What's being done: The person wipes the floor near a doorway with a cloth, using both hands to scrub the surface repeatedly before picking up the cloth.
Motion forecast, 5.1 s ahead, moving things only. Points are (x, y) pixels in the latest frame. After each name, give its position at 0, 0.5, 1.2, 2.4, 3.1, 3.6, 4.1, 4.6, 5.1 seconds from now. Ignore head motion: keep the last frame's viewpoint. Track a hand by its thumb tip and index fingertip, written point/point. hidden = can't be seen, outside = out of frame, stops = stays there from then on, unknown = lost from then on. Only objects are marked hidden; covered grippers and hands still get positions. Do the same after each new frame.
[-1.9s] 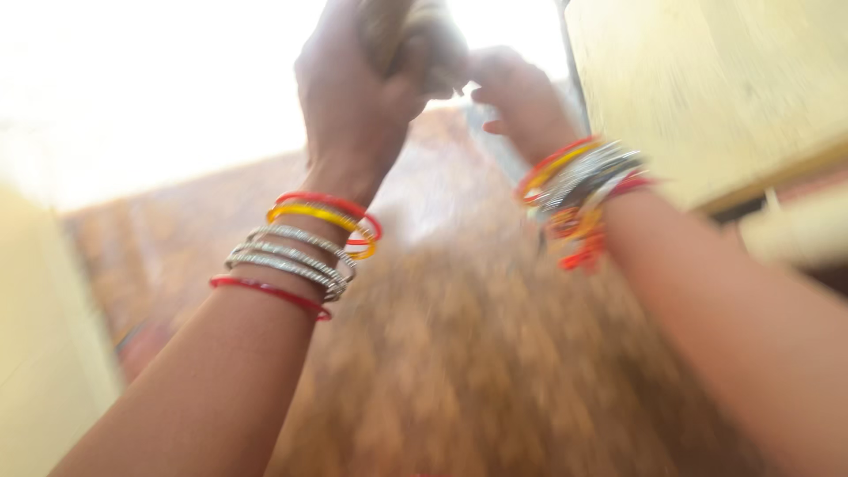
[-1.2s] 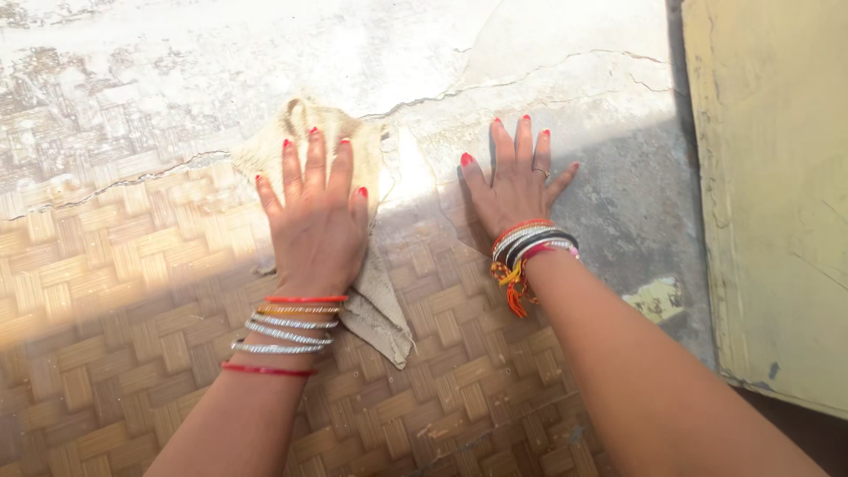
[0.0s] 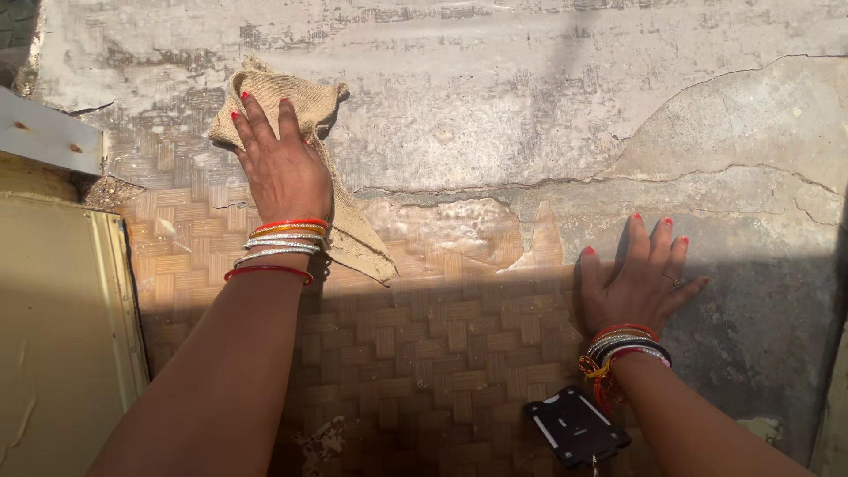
beige cleaning cloth: (305, 139) (386, 208) (330, 174) (356, 469) outside outside hidden hidden outside
left hand: (308, 142)/(283, 96) (392, 216)/(381, 164) (331, 177)/(327, 138) (383, 421)/(320, 397) outside outside outside outside outside/(576, 410)
right hand: (588, 255)/(638, 220) (590, 244)/(636, 211) (587, 246)/(632, 213) (496, 422)/(521, 359) outside outside outside outside outside/(669, 407)

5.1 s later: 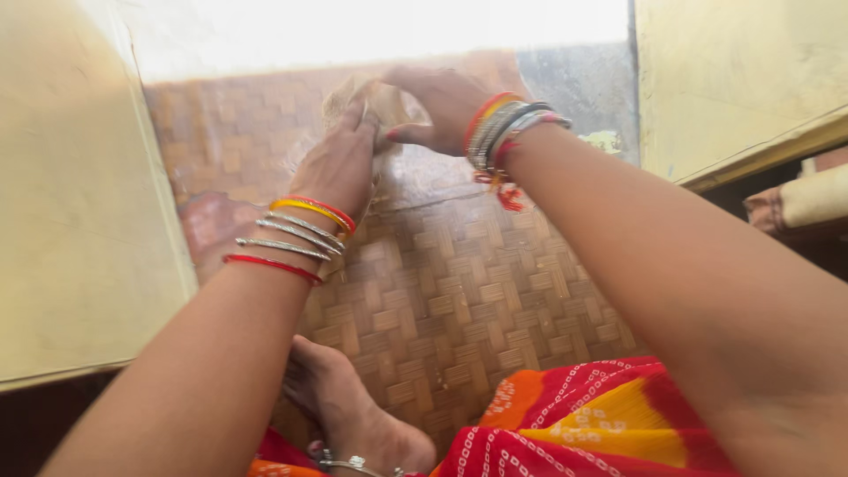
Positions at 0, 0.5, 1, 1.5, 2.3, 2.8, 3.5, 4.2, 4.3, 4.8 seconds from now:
beige cleaning cloth: (368, 117) (405, 131) (371, 116) (371, 116) (371, 116) (365, 88) (349, 90) (376, 79) (389, 79) (380, 100)
left hand: (359, 161)/(368, 121) (440, 155)/(439, 139) (538, 172)/(539, 172) (497, 103)/(493, 106) (406, 32)/(387, 4) (377, 120)/(377, 86) (386, 137)/(377, 101) (410, 125)/(390, 93) (413, 125)/(400, 98) (421, 143)/(403, 115)
right hand: (392, 136)/(393, 85) (539, 139)/(535, 103) (534, 156)/(513, 82) (518, 96)/(520, 82) (408, 40)/outside (422, 86)/(422, 37) (425, 112)/(426, 70) (434, 109)/(432, 65) stops

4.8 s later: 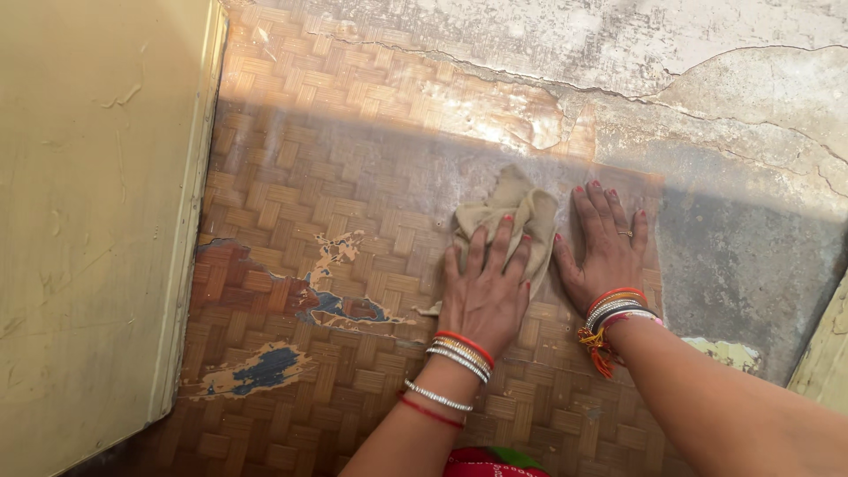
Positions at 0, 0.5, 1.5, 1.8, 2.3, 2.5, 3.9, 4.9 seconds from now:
beige cleaning cloth: (504, 228) (441, 214) (408, 180) (421, 219) (340, 174) (285, 246) (324, 247) (633, 284)
left hand: (523, 279)/(517, 234) (472, 263)/(453, 217) (425, 198)/(406, 152) (467, 269)/(437, 221) (366, 188)/(335, 152) (316, 266)/(275, 235) (357, 261)/(322, 231) (607, 328)/(614, 277)
right hand: (557, 238)/(580, 187) (557, 238)/(582, 188) (556, 247)/(580, 198) (555, 244)/(578, 195) (556, 246)/(574, 197) (554, 246)/(574, 199) (556, 248)/(577, 202) (676, 319)/(724, 285)

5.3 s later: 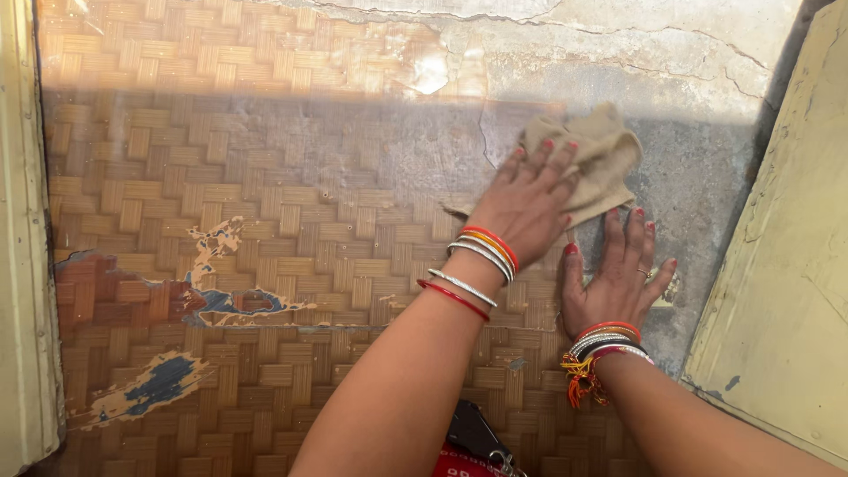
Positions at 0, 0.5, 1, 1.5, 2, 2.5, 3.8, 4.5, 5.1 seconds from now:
beige cleaning cloth: (580, 162) (358, 224) (277, 237) (280, 146) (316, 268) (288, 237) (196, 230) (206, 177) (329, 234)
left hand: (568, 216)/(572, 164) (377, 262)/(346, 213) (304, 277)/(256, 232) (312, 193)/(272, 144) (336, 321)/(330, 275) (327, 285)/(309, 254) (245, 260)/(197, 224) (229, 197)/(189, 165) (347, 276)/(320, 230)
right hand: (570, 252)/(614, 211) (573, 275)/(618, 235) (436, 268)/(461, 220) (409, 271)/(435, 221) (412, 274)/(438, 223) (414, 272)/(439, 224) (415, 278)/(439, 230) stops

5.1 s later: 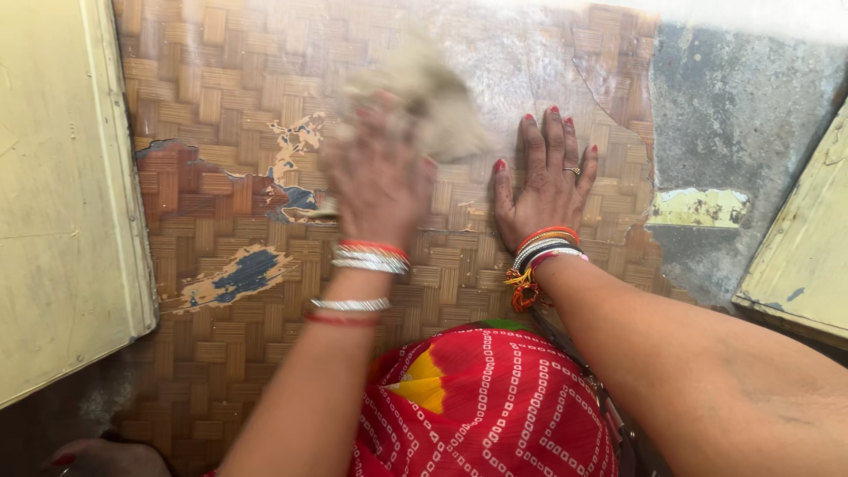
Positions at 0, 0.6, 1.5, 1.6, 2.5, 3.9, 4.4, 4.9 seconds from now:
beige cleaning cloth: (413, 109) (393, 88) (285, 15) (215, 14) (413, 40) (655, 103) (508, 107) (407, 119)
left hand: (428, 157)/(404, 102) (411, 115)/(386, 53) (299, 17)/outside (235, 39)/outside (458, 106)/(427, 43) (351, 171)/(321, 116) stops
right hand: (502, 168)/(531, 116) (497, 170)/(526, 119) (492, 166)/(521, 114) (495, 165)/(524, 113) (489, 161)/(523, 109) (649, 98)/(681, 64) (497, 119)/(519, 53) (533, 117)/(562, 70)

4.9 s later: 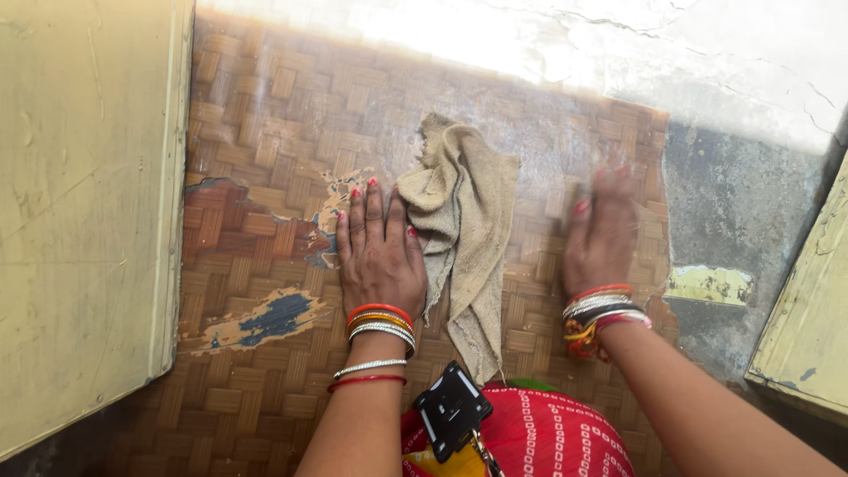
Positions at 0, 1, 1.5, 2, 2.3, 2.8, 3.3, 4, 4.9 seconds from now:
beige cleaning cloth: (461, 212) (461, 212) (461, 212) (461, 212) (485, 169) (364, 105) (415, 109) (422, 138) (425, 54)
left hand: (410, 233)/(392, 187) (473, 318)/(465, 290) (458, 165)/(458, 174) outside (513, 168)/(483, 94) (394, 122)/(370, 74) (433, 114)/(417, 64) (441, 147)/(429, 96) (381, 12)/(405, 4)
right hand: (576, 198)/(598, 162) (527, 217)/(562, 157) (495, 250)/(496, 185) (496, 249)/(509, 174) (501, 239)/(521, 167) (511, 224)/(533, 161) (514, 223)/(532, 162) stops

